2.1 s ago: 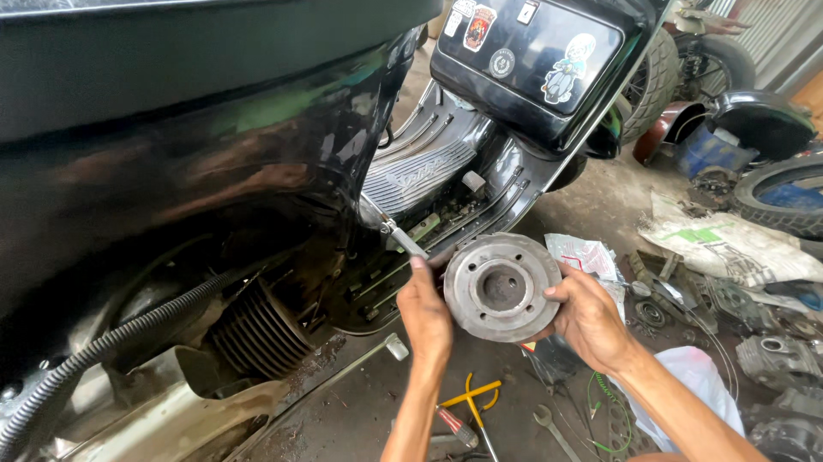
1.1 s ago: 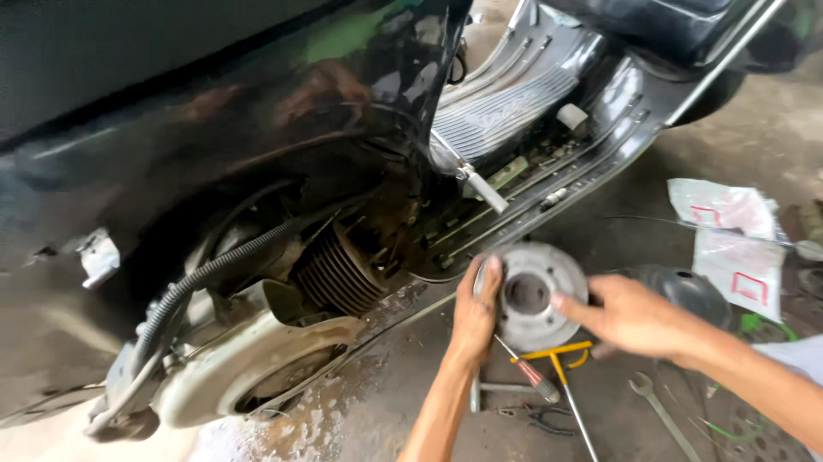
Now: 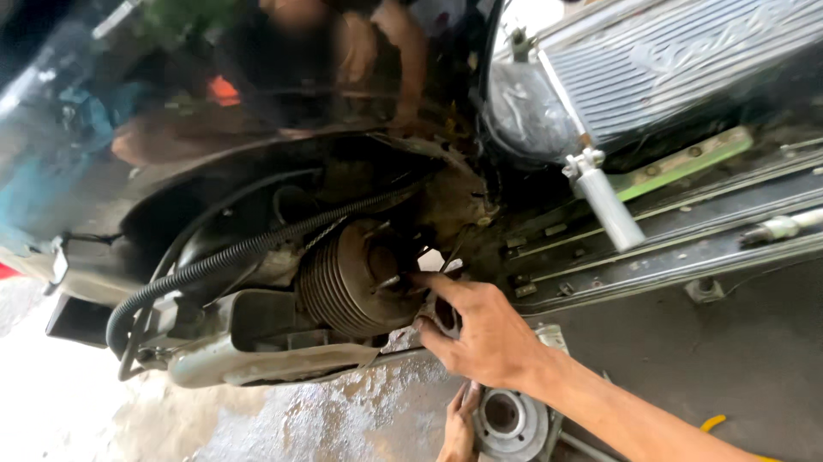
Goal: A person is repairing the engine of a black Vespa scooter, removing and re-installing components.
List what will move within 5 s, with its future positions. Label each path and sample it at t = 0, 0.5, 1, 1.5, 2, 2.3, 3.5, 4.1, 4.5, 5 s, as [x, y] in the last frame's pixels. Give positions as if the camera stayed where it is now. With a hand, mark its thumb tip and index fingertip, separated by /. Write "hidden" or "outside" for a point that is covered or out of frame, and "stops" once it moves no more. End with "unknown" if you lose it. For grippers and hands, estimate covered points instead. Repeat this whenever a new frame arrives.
left hand: [478, 380]/[482, 369] [499, 374]/[495, 371] outside/[453, 442] [352, 354]/[332, 307] [248, 289]/[238, 276] [265, 225]/[246, 233] [228, 269]/[238, 255] [307, 379]/[233, 394] [315, 370]/[247, 379] [305, 371]/[254, 379]
right hand: [420, 323]/[403, 277] [412, 303]/[411, 298] [405, 294]/[415, 286] [446, 290]/[458, 293] [396, 285]/[400, 267] [431, 282]/[400, 238] [417, 290]/[394, 240] [445, 341]/[443, 299] [461, 329]/[459, 290] [453, 332]/[452, 292]

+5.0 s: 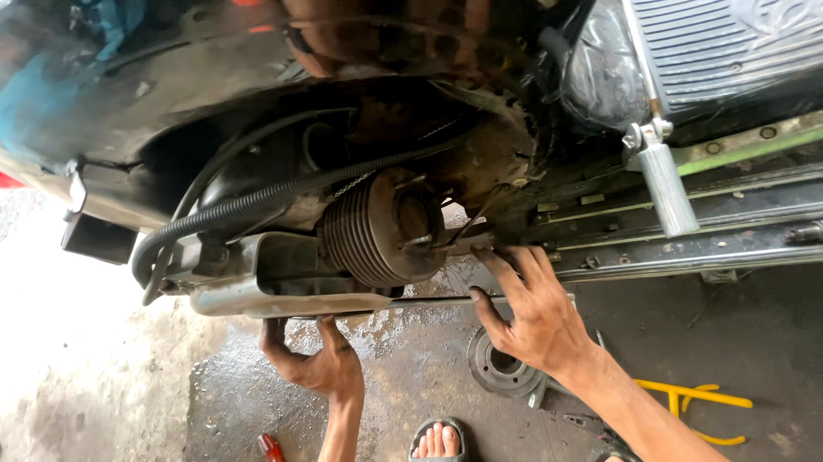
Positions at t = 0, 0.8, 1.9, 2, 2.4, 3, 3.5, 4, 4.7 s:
left hand: [322, 310]/[273, 312] [317, 310]/[281, 317] [324, 312]/[277, 328] [332, 336]/[291, 342] [371, 229]/[366, 211] [351, 193]/[352, 204] [356, 195]/[357, 209] [363, 197]/[363, 210] [366, 198]/[364, 213]
right hand: [472, 292]/[478, 253] [513, 282]/[514, 278] [453, 288]/[416, 193] [445, 288]/[413, 196] [446, 283]/[404, 220] [448, 286]/[416, 224] [477, 273]/[420, 228] [455, 257]/[439, 191] [487, 267]/[464, 214]

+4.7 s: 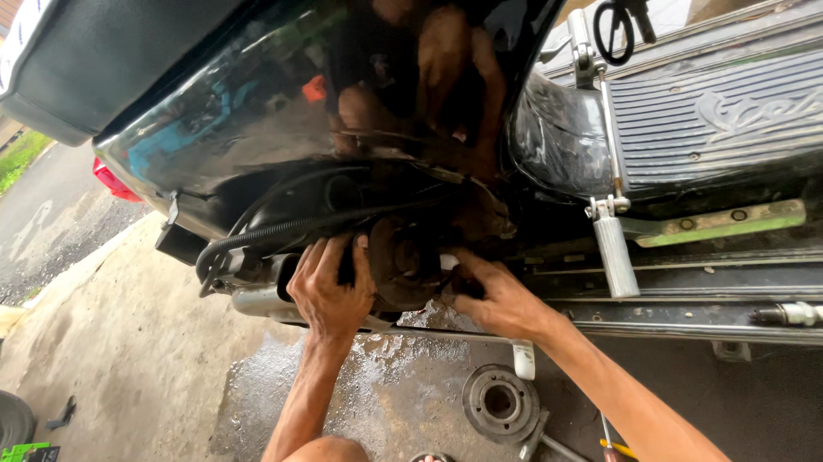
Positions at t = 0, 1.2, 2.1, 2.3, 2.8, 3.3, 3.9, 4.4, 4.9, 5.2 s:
right hand: [458, 300]/[452, 255] [435, 269]/[420, 250] [413, 258]/[413, 251] [414, 265]/[414, 254] [411, 265]/[414, 252] [423, 300]/[418, 265] [429, 298]/[419, 263] [429, 291]/[424, 257] [428, 285]/[416, 267] [429, 280]/[416, 264]

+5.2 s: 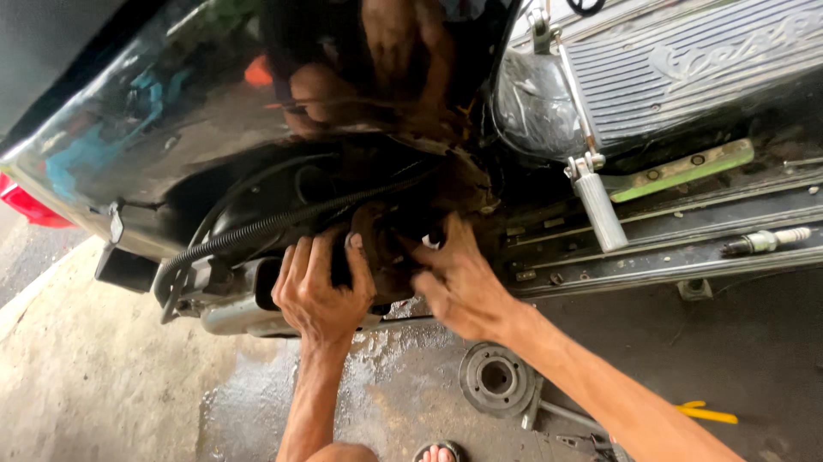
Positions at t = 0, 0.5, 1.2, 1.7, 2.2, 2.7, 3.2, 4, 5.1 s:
right hand: [424, 270]/[404, 256] [439, 275]/[408, 263] [441, 261]/[416, 245] [441, 273]/[416, 273] [423, 307]/[404, 287] [419, 316]/[419, 317] [425, 328]/[404, 274] [415, 260]/[433, 268] [392, 209]/[395, 210]

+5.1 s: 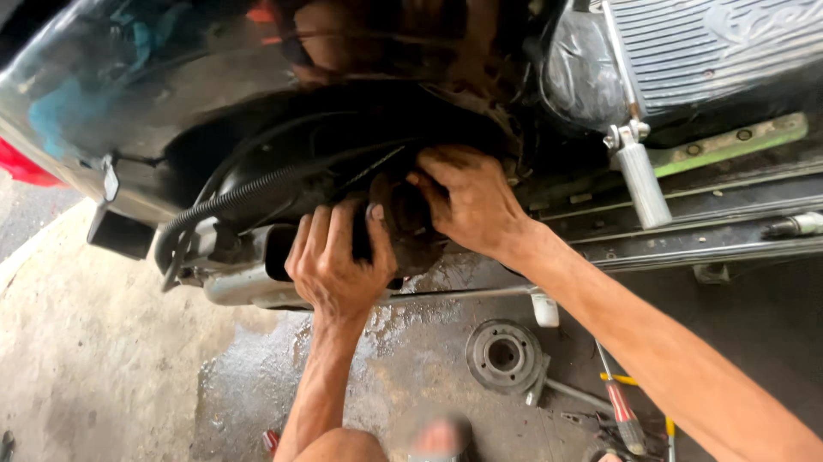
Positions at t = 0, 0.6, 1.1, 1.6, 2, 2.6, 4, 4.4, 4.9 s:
left hand: [371, 207]/[359, 210] [367, 208]/[360, 211] [352, 220]/[354, 217] [387, 263]/[382, 231] [390, 259]/[385, 226] [389, 257]/[384, 227] [389, 261]/[382, 233] [388, 260]/[384, 234] [453, 343]/[407, 360]
right hand: [410, 176]/[414, 177] [438, 192]/[446, 196] [461, 254]/[478, 257] [433, 310]/[415, 254] [434, 303]/[433, 248] [399, 300]/[418, 223] [444, 334]/[429, 245] [411, 347]/[423, 257] [498, 359]/[538, 385]

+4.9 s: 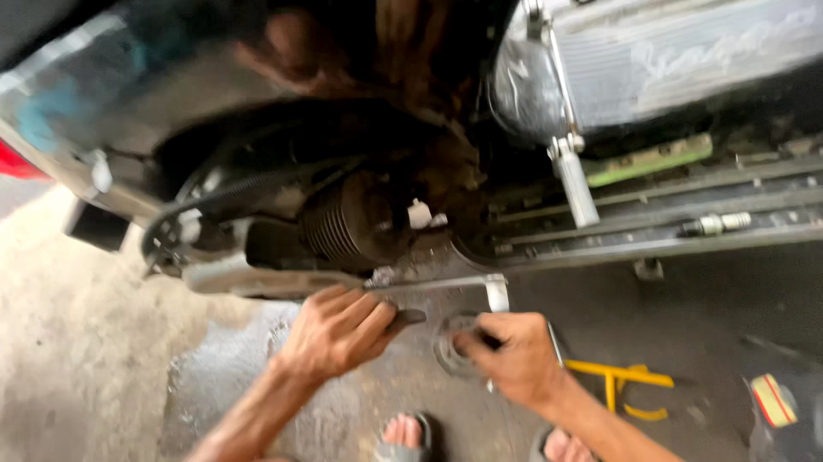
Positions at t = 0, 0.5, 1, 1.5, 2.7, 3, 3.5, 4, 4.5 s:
red-handled screwdriver: [556, 346] [556, 376] [584, 351] outside outside outside outside outside outside
left hand: [415, 317]/[375, 331] [452, 370]/[456, 357] [249, 297]/[235, 300] outside [143, 142]/[140, 149] [141, 152]/[146, 163] [142, 144]/[159, 147] [99, 143]/[101, 122] [61, 120]/[18, 78]
right hand: [457, 335]/[490, 357] [544, 383]/[568, 359] [591, 373]/[582, 331] outside outside outside outside outside outside

